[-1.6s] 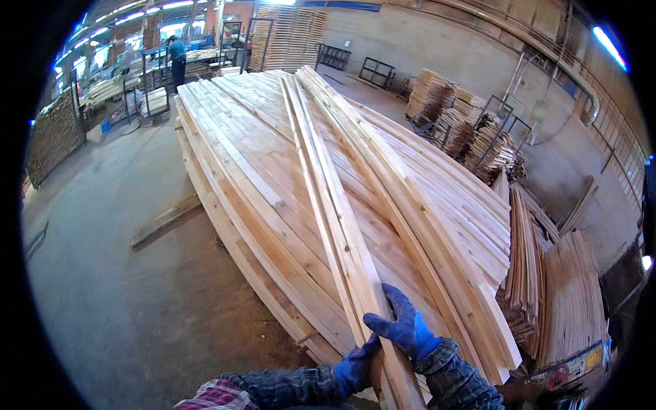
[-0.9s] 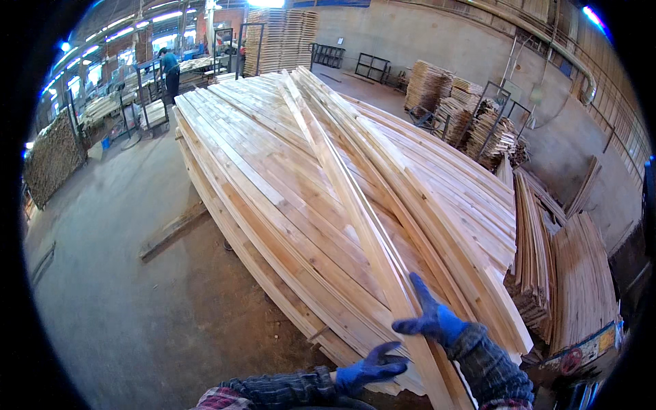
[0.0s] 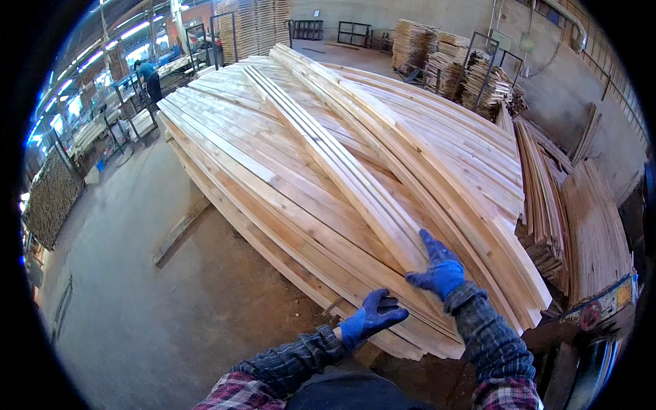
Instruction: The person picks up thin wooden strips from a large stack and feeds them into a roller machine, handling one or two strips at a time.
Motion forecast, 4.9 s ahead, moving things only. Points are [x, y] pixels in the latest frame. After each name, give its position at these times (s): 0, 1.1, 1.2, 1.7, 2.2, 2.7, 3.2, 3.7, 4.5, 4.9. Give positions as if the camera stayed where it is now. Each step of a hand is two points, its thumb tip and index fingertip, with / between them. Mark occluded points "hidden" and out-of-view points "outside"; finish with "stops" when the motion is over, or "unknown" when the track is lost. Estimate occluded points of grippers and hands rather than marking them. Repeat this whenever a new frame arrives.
bundle of pale wooden strips: [359, 195] [438, 309] [467, 335] [477, 393] [466, 400] [447, 388] [451, 390] [474, 397] [534, 393] hidden
bundle of pale wooden strips: [400, 169] [400, 169] [400, 169] [400, 169] [400, 169] [400, 169] [400, 169] [400, 169] [429, 198] [405, 187]
left hand: [400, 313]/[386, 293] [328, 216]/[351, 199] [323, 223]/[351, 200] [361, 364]/[385, 331] [426, 405]/[447, 377] [354, 368]/[370, 336] [372, 374]/[395, 343] [372, 378]/[392, 353] [425, 225]/[428, 224] [430, 224]/[421, 230]
right hand: [404, 280]/[416, 234] outside/[491, 379] outside/[498, 381] outside/[516, 388] [454, 403]/[458, 381] [489, 406]/[499, 388] [469, 407]/[476, 383] [498, 348]/[533, 323] [503, 349]/[523, 331] [514, 350]/[514, 324]

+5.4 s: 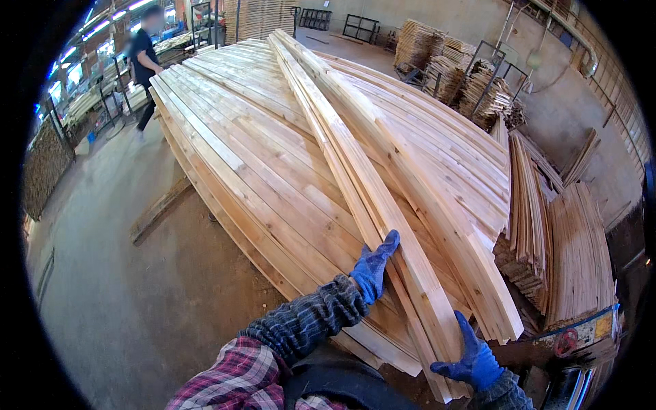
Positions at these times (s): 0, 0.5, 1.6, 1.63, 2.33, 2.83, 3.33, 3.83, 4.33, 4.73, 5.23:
bundle of pale wooden strips: [369, 210] [367, 223] [365, 202] [365, 204] [350, 186] [326, 220] [342, 229] [393, 343] outside outside outside
left hand: [394, 236]/[389, 237] [380, 244]/[389, 246] [378, 246]/[391, 252] [381, 247]/[395, 258] [372, 215]/[389, 223] [383, 366]/[390, 360] [311, 240]/[351, 204] [293, 205]/[315, 185] [242, 307]/[278, 286] [252, 333]/[281, 309] outside/[372, 391]
right hand: [436, 365]/[460, 316] [462, 358]/[443, 336] [437, 337]/[428, 307] [444, 335]/[434, 306] [438, 326]/[443, 289] [334, 290]/[356, 231] outside/[420, 399] outside outside outside outside/[424, 404]

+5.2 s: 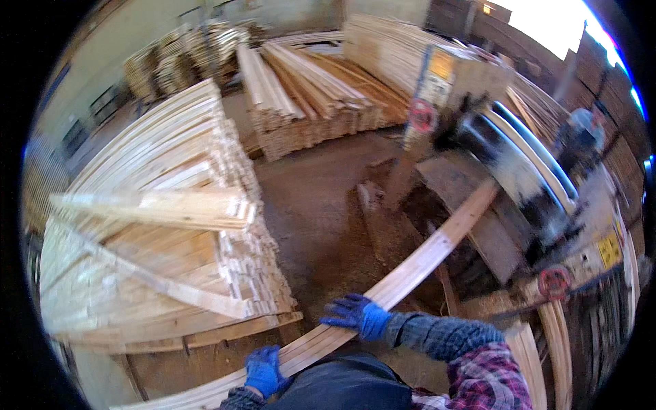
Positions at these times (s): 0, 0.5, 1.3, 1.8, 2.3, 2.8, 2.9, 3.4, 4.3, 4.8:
bundle of pale wooden strips: [323, 338] [277, 345] [249, 344] [221, 345] [145, 348] [145, 348] hidden hidden hidden hidden
bundle of pale wooden strips: [149, 208] [149, 208] [149, 208] [141, 199] [150, 196] [132, 212] [135, 223] [117, 260] [129, 272] [239, 336]
left hand: [294, 376]/[277, 347] [251, 373]/[232, 342] [231, 364]/[214, 327] [236, 350]/[231, 326] [151, 205]/[160, 200] [130, 221]/[142, 216] [131, 244]/[143, 237] [162, 336]/[175, 323] [116, 271]/[119, 245] [136, 345]/[125, 310]
right hand: [355, 328]/[324, 315] [391, 286]/[370, 275] [250, 238]/[222, 202] [246, 215]/[224, 172] [252, 216]/[251, 178] [193, 221]/[206, 210] [148, 225]/[156, 220] [142, 312]/[147, 279] [348, 349]/[325, 317] [418, 306]/[396, 273]

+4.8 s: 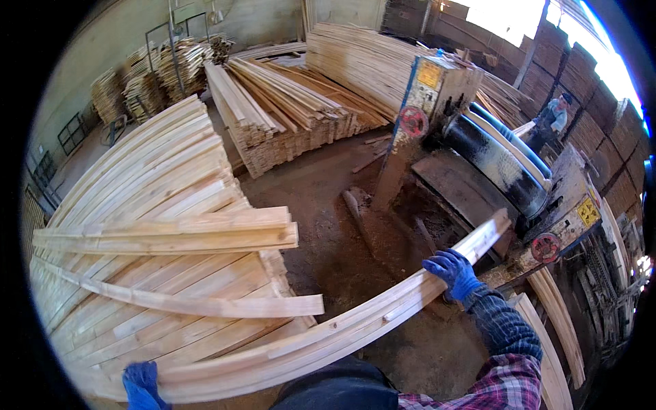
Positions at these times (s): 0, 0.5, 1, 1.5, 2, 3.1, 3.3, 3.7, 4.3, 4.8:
bundle of pale wooden strips: [302, 354] [386, 314] [363, 338] [353, 336] [341, 348] [321, 365] [321, 365] hidden hidden hidden
single thin wooden strip: [164, 302] [164, 302] [164, 302] [164, 302] [164, 302] [164, 302] [123, 295] [130, 292] hidden hidden
bundle of pale wooden strips: [154, 244] [154, 244] [154, 244] [154, 244] [155, 235] [157, 246] [148, 248] [150, 259] [163, 273] [162, 274]
left hand: [173, 398]/[152, 361] [323, 379]/[301, 349] [324, 378]/[303, 349] [298, 385]/[273, 359] [262, 400]/[234, 374] [203, 329]/[175, 302] [204, 307]/[189, 281] [215, 304]/[202, 284] [219, 307]/[205, 269] [199, 285]/[199, 266]
right hand: [445, 285]/[424, 260] [406, 293]/[385, 276] [408, 298]/[385, 284] [373, 257]/[362, 233] [271, 210]/[267, 202] [300, 248]/[300, 235] [298, 272]/[277, 238] [323, 288]/[309, 260] [252, 217]/[241, 199] [295, 255]/[282, 243]

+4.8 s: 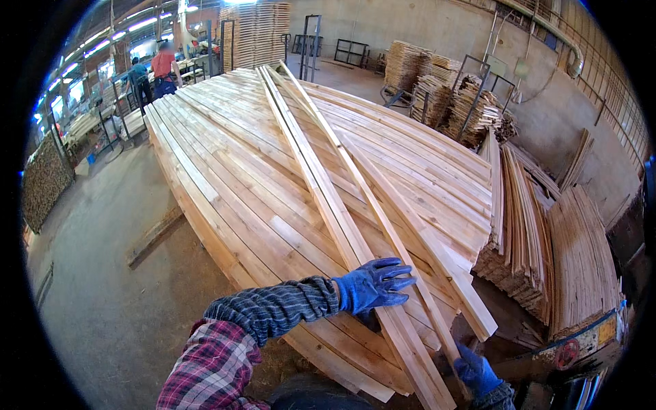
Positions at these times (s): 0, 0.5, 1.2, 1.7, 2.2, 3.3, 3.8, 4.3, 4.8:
bundle of pale wooden strips: [346, 236] [344, 238] [327, 197] [323, 188] [336, 227] outside outside outside outside
small bundle of wooden strips: [402, 208] [402, 208] [402, 208] [402, 208] [402, 208] [402, 208] [402, 208] [402, 208] [388, 196]
left hand: [388, 303]/[409, 298] [388, 293]/[413, 280] [379, 318]/[362, 259] [356, 275]/[339, 259] [346, 277]/[362, 239] [273, 374]/[310, 355] outside [281, 389]/[301, 363] outside/[366, 388]
right hand: [452, 365]/[454, 348] [424, 333]/[430, 317] [360, 236]/[368, 221] [326, 238]/[340, 199] [415, 403]/[435, 366] outside outside outside [468, 337]/[484, 306]

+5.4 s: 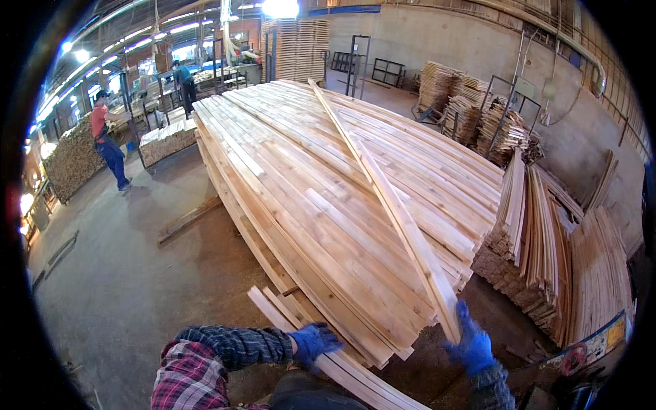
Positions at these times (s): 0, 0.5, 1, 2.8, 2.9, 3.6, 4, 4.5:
bundle of pale wooden strips: [369, 387] [409, 404] [409, 404] hidden hidden hidden hidden hidden
small bundle of wooden strips: [390, 200] [408, 238] [380, 257] [307, 276] [310, 277] [305, 262] [282, 258] [260, 267]
left hand: [322, 365]/[345, 341] [416, 243]/[419, 246] [392, 271]/[399, 266] [266, 178]/[274, 190] [266, 177]/[275, 189] [272, 196]/[280, 207] [291, 266]/[304, 270] [226, 181]/[236, 190]
right hand: [447, 342]/[465, 305] outside outside [420, 336]/[436, 335] [422, 338]/[438, 336] [355, 265]/[370, 251] [259, 224]/[265, 224] [331, 341]/[335, 308]

